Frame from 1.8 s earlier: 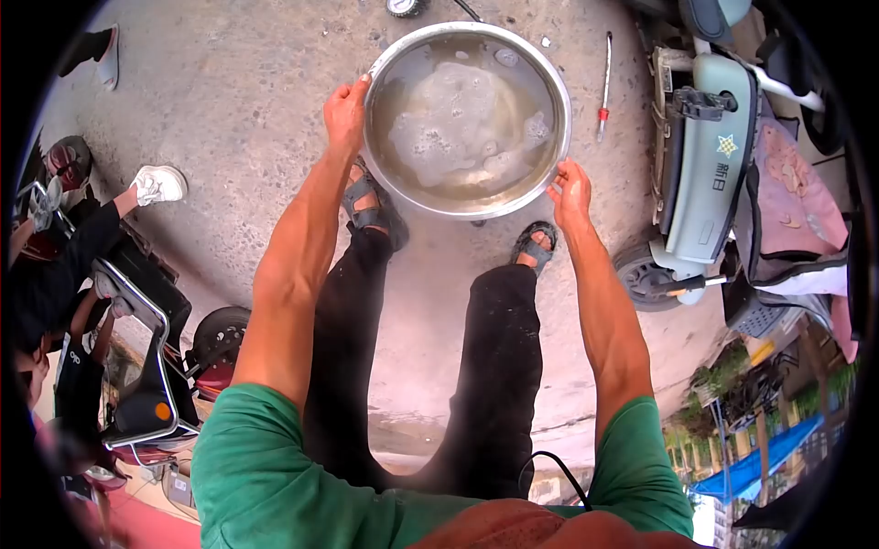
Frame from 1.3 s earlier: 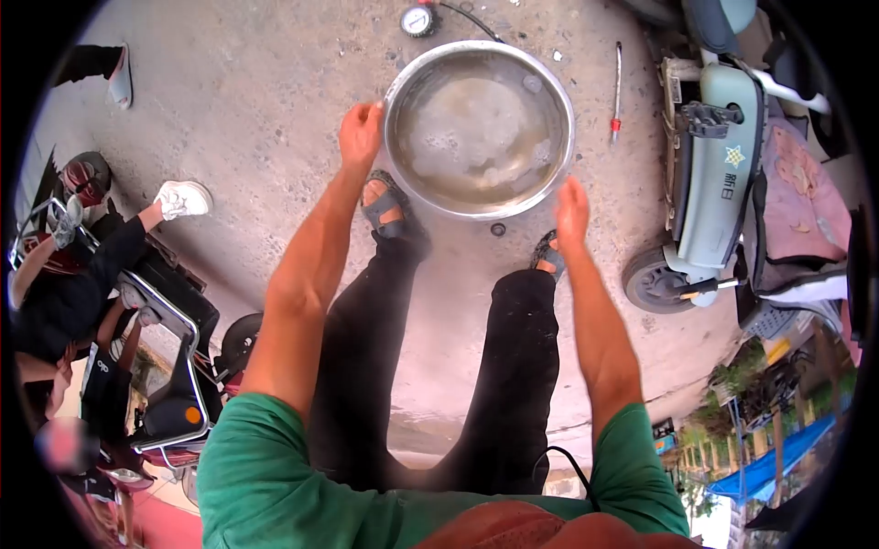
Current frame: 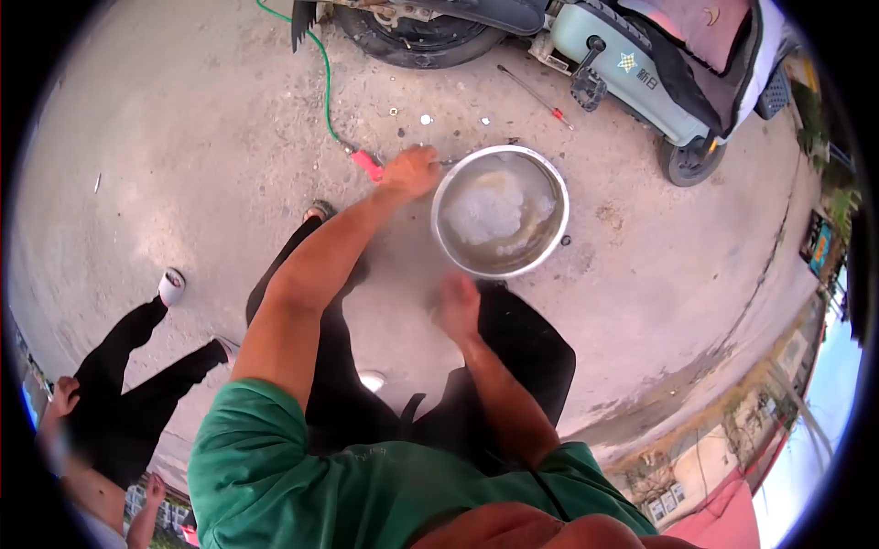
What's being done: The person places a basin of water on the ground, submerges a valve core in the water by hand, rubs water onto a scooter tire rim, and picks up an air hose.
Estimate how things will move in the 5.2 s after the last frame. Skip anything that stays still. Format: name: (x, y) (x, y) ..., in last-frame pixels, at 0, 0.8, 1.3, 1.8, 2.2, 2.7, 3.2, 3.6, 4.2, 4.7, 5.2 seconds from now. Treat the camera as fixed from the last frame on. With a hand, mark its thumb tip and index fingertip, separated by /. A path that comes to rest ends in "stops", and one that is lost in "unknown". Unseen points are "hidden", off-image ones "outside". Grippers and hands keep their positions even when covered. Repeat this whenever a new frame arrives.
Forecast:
red tire inflator with gauge and air hose: (371, 166) (376, 140) (399, 127) (424, 139) (403, 146) (411, 179) (342, 200) (355, 199) stops
left hand: (438, 173)/(436, 161) (478, 194)/(466, 188) (480, 205)/(479, 199) (503, 220)/(486, 217) (495, 211)/(484, 206) (465, 230)/(450, 230) (373, 222)/(362, 223) (386, 121)/(383, 118) (394, 117)/(391, 113) (399, 123)/(397, 116) (454, 170)/(456, 172)
right hand: (448, 280)/(448, 273) (527, 181)/(516, 183) (521, 195)/(515, 190) (535, 188)/(526, 187) (518, 183)/(516, 191) (521, 173)/(517, 174) (509, 160)/(508, 158) (512, 157)/(514, 155) (578, 210)/(583, 209) (566, 212)/(562, 216) (564, 231)/(556, 232)

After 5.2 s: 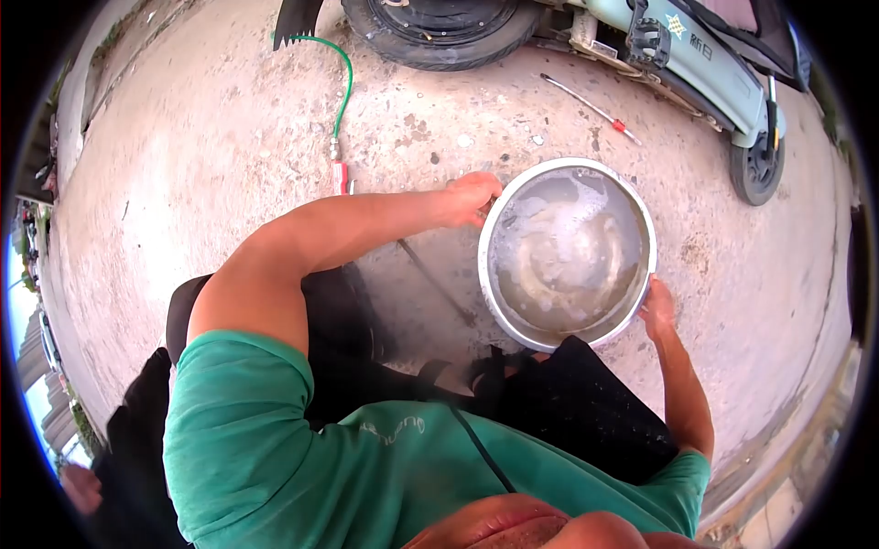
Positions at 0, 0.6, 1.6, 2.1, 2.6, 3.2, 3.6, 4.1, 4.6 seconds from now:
round metal basin: (567, 255) (557, 238) (491, 167) stops
small metal valve core: hidden hidden hidden hidden hidden (542, 148) (542, 200) (555, 198) (556, 194)
left hand: (505, 191)/(507, 195) (495, 162)/(496, 172) (404, 102)/(406, 116) (422, 80)/(420, 81) (479, 135)/(478, 145) (530, 138)/(535, 140) (521, 156)/(520, 151) (481, 110)/(485, 123) (362, 21)/(357, 16)
right hand: (653, 274)/(642, 280) (652, 256)/(643, 264) (593, 171)/(589, 184) (587, 190)/(586, 203) (589, 200)/(588, 208) (567, 171)/(558, 163) (546, 203)/(539, 202) (557, 204)/(551, 202) (558, 201)/(552, 199)

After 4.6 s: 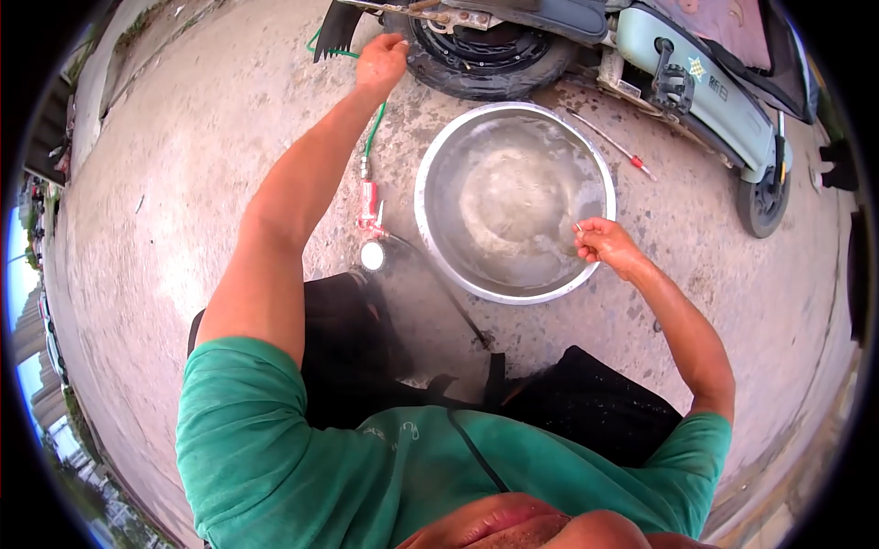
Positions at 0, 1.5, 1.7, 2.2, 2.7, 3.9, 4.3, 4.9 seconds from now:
left hand: (404, 44)/(398, 38) (459, 75)/(456, 62) (486, 85)/(495, 63) (483, 88)/(492, 67) (483, 99)/(492, 73) (486, 99)/(493, 69) (486, 104)/(483, 82) (490, 73)/(471, 73)

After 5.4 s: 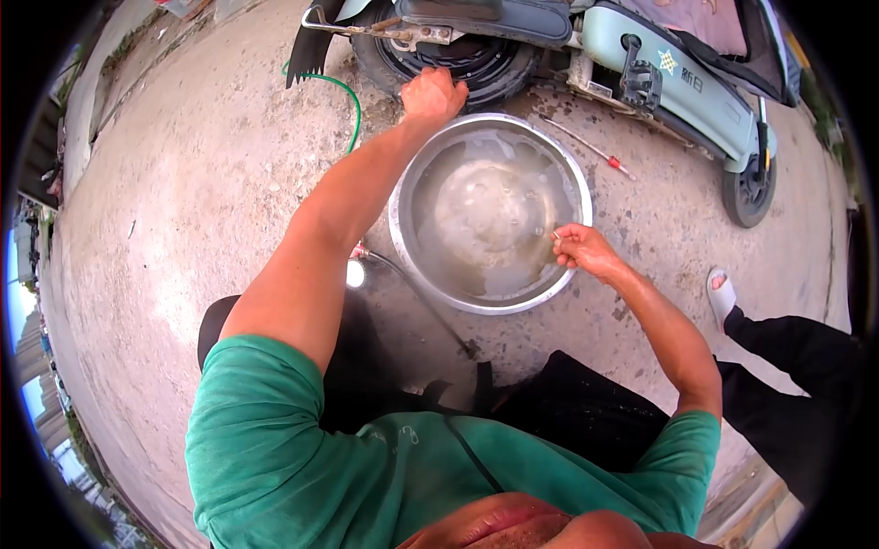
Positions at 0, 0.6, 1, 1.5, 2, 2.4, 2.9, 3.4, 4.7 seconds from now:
left hand: (463, 85)/(443, 82) (453, 84)/(442, 83) (453, 87)/(442, 84) (468, 76)/(442, 36) (457, 82)/(449, 47) (429, 87)/(434, 68) (435, 81)/(442, 66) (442, 85)/(453, 75) (465, 81)/(455, 75)

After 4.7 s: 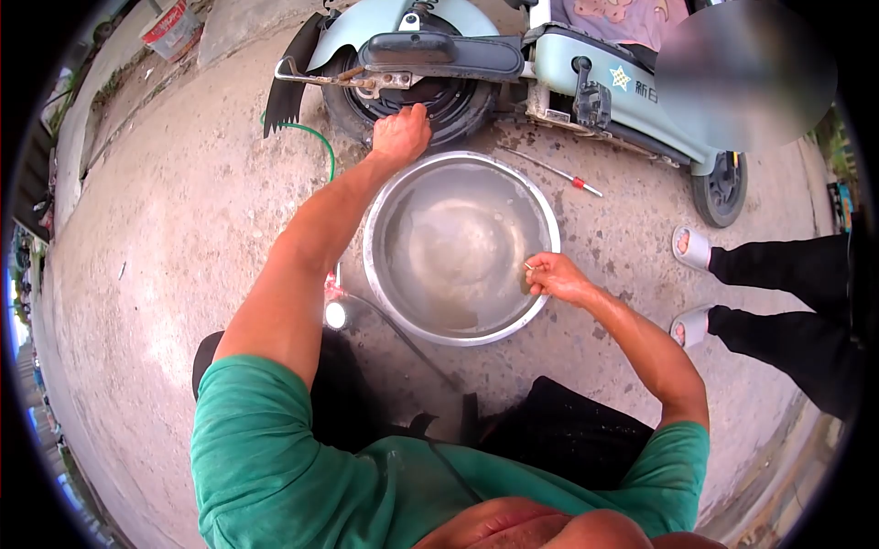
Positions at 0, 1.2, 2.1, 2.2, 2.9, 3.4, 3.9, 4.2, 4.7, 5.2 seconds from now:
left hand: (427, 123)/(417, 118) (427, 125)/(414, 120) (444, 159)/(439, 174) (426, 112)/(426, 123) (398, 158)/(394, 141) (406, 162)/(399, 134) (417, 156)/(410, 124) (420, 153)/(408, 120) (414, 149)/(410, 117) (411, 147)/(417, 116)

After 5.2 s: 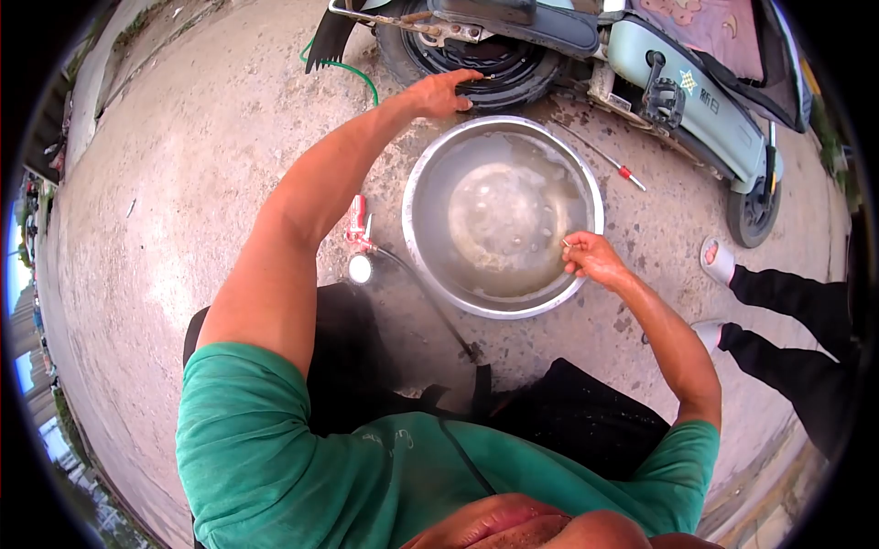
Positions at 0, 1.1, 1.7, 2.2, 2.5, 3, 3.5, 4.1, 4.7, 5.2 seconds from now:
left hand: (470, 104)/(480, 74) (462, 114)/(463, 106) (493, 138)/(489, 151) (400, 66)/(389, 58) (415, 90)/(406, 80) (481, 137)/(480, 121) (507, 184)/(497, 191) (424, 78)/(420, 78) (420, 81)/(411, 78) (446, 101)/(433, 95)

